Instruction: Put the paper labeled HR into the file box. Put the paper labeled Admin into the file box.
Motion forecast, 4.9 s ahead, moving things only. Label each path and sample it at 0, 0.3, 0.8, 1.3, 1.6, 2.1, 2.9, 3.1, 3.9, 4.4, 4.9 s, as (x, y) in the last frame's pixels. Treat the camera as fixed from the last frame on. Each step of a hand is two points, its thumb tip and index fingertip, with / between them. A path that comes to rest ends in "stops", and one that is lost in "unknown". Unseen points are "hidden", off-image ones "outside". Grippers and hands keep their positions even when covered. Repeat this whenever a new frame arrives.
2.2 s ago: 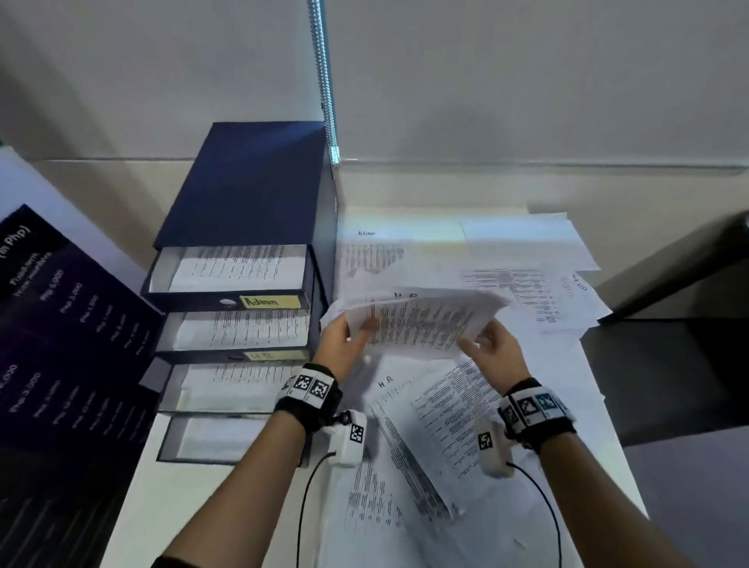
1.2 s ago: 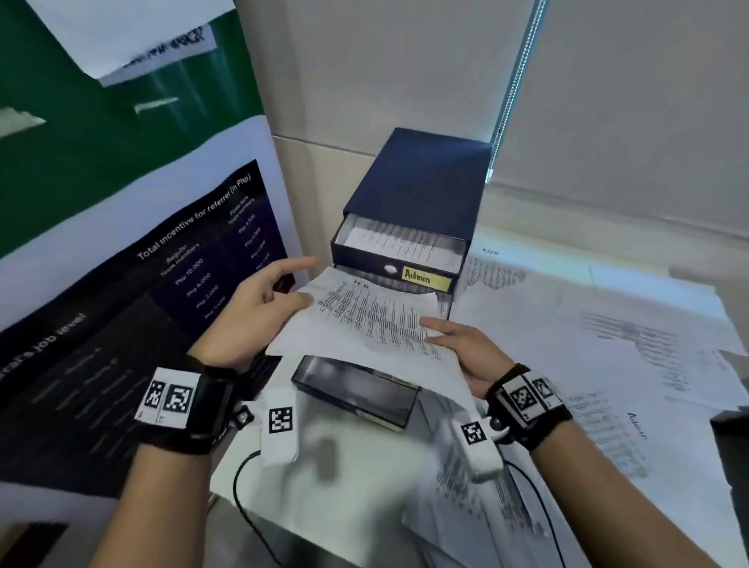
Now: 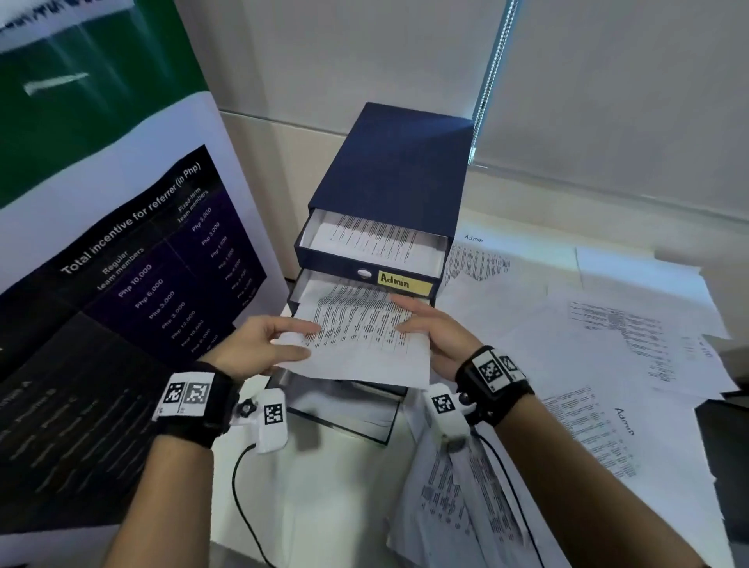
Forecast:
paper labeled H-R: (357, 330) (351, 320) (366, 303) stops
paper labeled Admin: (585, 431) (585, 431) (585, 431) (585, 431) (557, 439) (562, 418) (409, 381) (364, 338) (379, 243) (383, 241) (377, 244)
paper labeled H.R: (518, 466) (518, 466) (518, 466) (518, 466) (518, 466) (518, 466) (518, 466) (518, 466) (518, 466) (518, 466) (502, 473)
left hand: (307, 347)/(318, 326) (299, 323)/(305, 295) (333, 288)/(329, 284) (435, 325)/(433, 328) (500, 405)/(496, 383) (544, 399)/(539, 395) (348, 321)/(351, 293) (293, 307)/(283, 274) (349, 241)/(350, 237) (397, 254)/(386, 271) (465, 409)/(458, 387)
right hand: (398, 331)/(390, 300) (405, 327)/(397, 297) (400, 326)/(397, 317) (551, 410)/(556, 403) (592, 465)/(645, 466) (592, 431)/(621, 426) (468, 332)/(466, 293) (425, 297)/(419, 275) (419, 264)/(414, 257) (497, 341)/(502, 340) (520, 432)/(545, 415)

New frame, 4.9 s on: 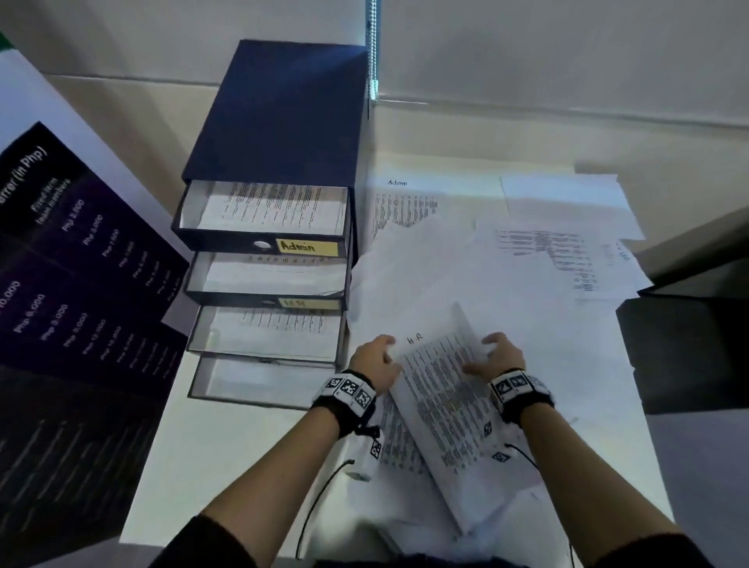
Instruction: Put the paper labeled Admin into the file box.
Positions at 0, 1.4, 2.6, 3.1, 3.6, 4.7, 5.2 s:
paper labeled H.R: (451, 410) (253, 345) (242, 275) (277, 277) (277, 277) hidden hidden
printed sheet with faint HR label: (451, 293) hidden (430, 337) (456, 345) (525, 220) (309, 348) (263, 340)
left hand: (401, 361)/(394, 341) (179, 351)/(178, 309) (347, 292)/(344, 296) (423, 342)/(395, 322) (452, 260)/(441, 261) (259, 349)/(255, 321) (163, 350)/(132, 315)
right hand: (460, 369)/(483, 348) (317, 297)/(309, 269) (446, 371)/(475, 337) (478, 358)/(500, 349) (584, 286)/(570, 265) (365, 277)/(375, 244) (316, 281)/(330, 281)

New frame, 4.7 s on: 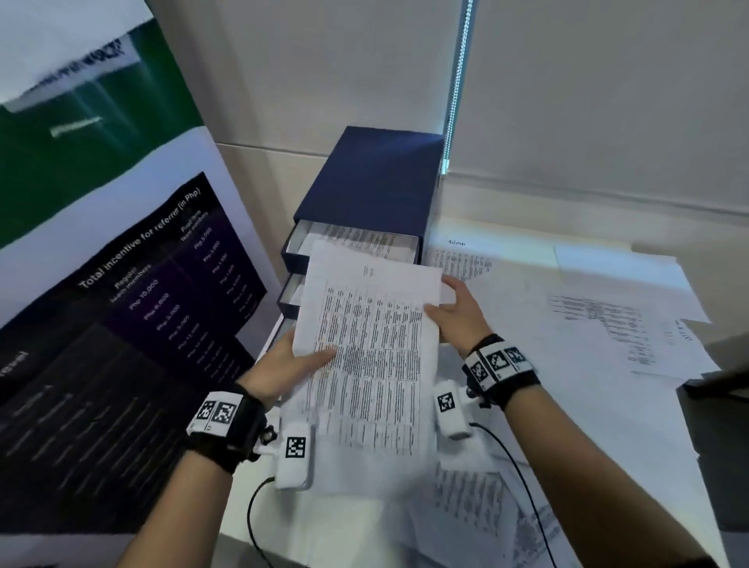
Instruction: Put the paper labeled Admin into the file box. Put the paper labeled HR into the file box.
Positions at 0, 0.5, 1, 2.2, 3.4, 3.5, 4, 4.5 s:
printed sheet with faint HR label: (369, 363) (334, 350) (349, 301) (336, 301) stops
paper labeled H.R: hidden hidden hidden (587, 418) (487, 436) (492, 434) (476, 429) (607, 380)
printed sheet with table: hidden hidden hidden (481, 358) (427, 404) (430, 395) (449, 332) (483, 378)
left hand: (336, 348)/(334, 327) (264, 337)/(245, 308) (348, 326)/(342, 305) (482, 404)/(479, 368) (437, 423)/(429, 407) (430, 424)/(434, 399) (423, 395)/(429, 366) (439, 379)/(443, 346)
right hand: (426, 307)/(436, 282) (385, 304)/(395, 307) (391, 312)/(387, 306) (628, 417)/(681, 422) (479, 521)/(483, 508) (487, 495)/(492, 487) (519, 472)/(522, 475) (666, 405)/(660, 388)

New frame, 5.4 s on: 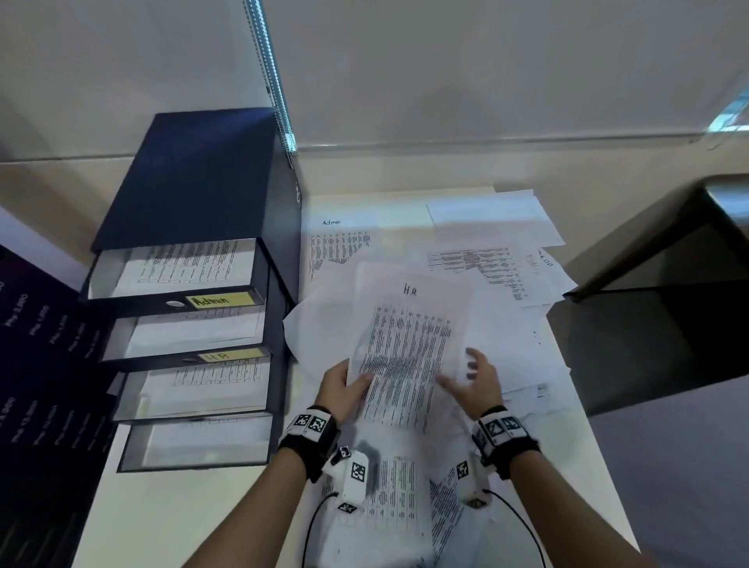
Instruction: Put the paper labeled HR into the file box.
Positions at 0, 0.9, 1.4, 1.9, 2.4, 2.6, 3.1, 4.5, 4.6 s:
paper labeled H.R: (406, 357) (302, 330) (183, 427) (167, 368) (170, 333) (195, 330) stops
paper with red HR label: hidden hidden hidden hidden hidden hidden (348, 327) (343, 245) (333, 290)
papers labeled IT: hidden hidden hidden hidden hidden hidden (469, 354) (476, 264) (457, 255)
left hand: (370, 372)/(373, 365) (214, 326)/(231, 325) (61, 495)/(57, 446) (87, 423)/(86, 394) (167, 357)/(183, 342) (201, 340)/(211, 352) (360, 365)/(340, 351) (314, 308)/(312, 307) (326, 350)/(326, 354)
right hand: (435, 376)/(463, 354) (348, 313)/(364, 263) (227, 410)/(217, 395) (202, 423)/(205, 412) (216, 338)/(212, 329) (274, 335)/(265, 325) (508, 374)/(555, 367) (552, 247)/(546, 227) (532, 242)/(525, 216)

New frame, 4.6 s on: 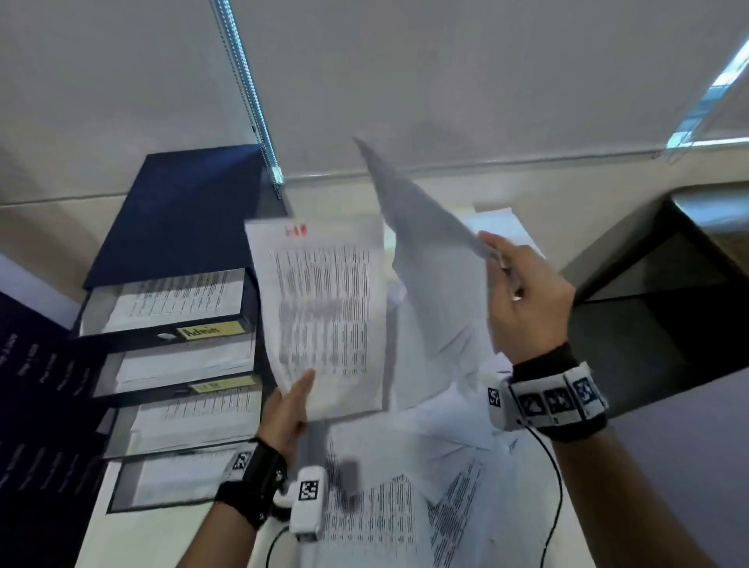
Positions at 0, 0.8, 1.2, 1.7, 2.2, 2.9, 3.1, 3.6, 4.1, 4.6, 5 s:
paper with red HR label: (322, 314) (326, 349) stops
papers labeled IT: (433, 275) (393, 384) (417, 384) (405, 429) (414, 428) (386, 399) (364, 367) (364, 339) (367, 351) (256, 308) (177, 457)
left hand: (317, 374)/(317, 378) (322, 459)/(312, 438) (310, 463)/(291, 421) (318, 439)/(287, 412) (326, 403)/(316, 401) (297, 344)/(306, 347) (274, 311)/(308, 314) (325, 331)/(314, 334) (346, 348)/(332, 324) (186, 307)/(204, 292) (130, 462)/(122, 427)
right hand: (501, 260)/(492, 237) (414, 414)/(439, 385) (466, 396)/(485, 369) (465, 436)/(468, 435) (480, 440)/(491, 435) (453, 415)/(454, 414) (448, 381)/(435, 369) (413, 365)/(415, 354) (408, 353)/(422, 325) (320, 298)/(337, 240) (238, 429)/(228, 386)

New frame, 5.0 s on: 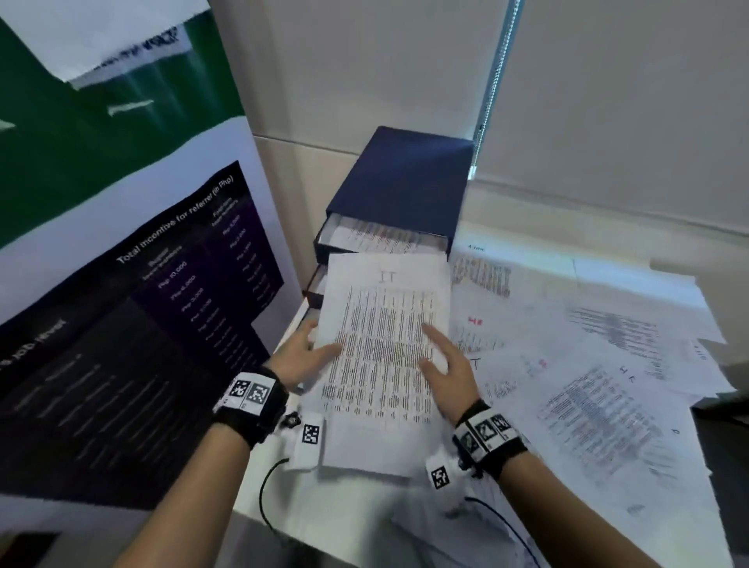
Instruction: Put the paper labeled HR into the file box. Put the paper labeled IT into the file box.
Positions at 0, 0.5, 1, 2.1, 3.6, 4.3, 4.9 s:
papers labeled IT: (380, 357) (308, 444) (289, 438) (340, 387) (351, 387) stops
paper labeled H.R: (597, 422) (597, 422) (597, 422) (597, 422) (512, 442) (373, 338) (370, 319)
left hand: (343, 346)/(332, 321) (267, 406)/(269, 372) (235, 418)/(256, 402) (303, 386)/(309, 374) (519, 436)/(511, 424) (334, 316)/(332, 283) (312, 309)/(315, 298)
right hand: (419, 359)/(423, 324) (348, 471)/(338, 439) (338, 456)/(325, 429) (378, 393)/(375, 390) (579, 438)/(581, 442) (441, 344)/(432, 323) (401, 357)/(396, 351)

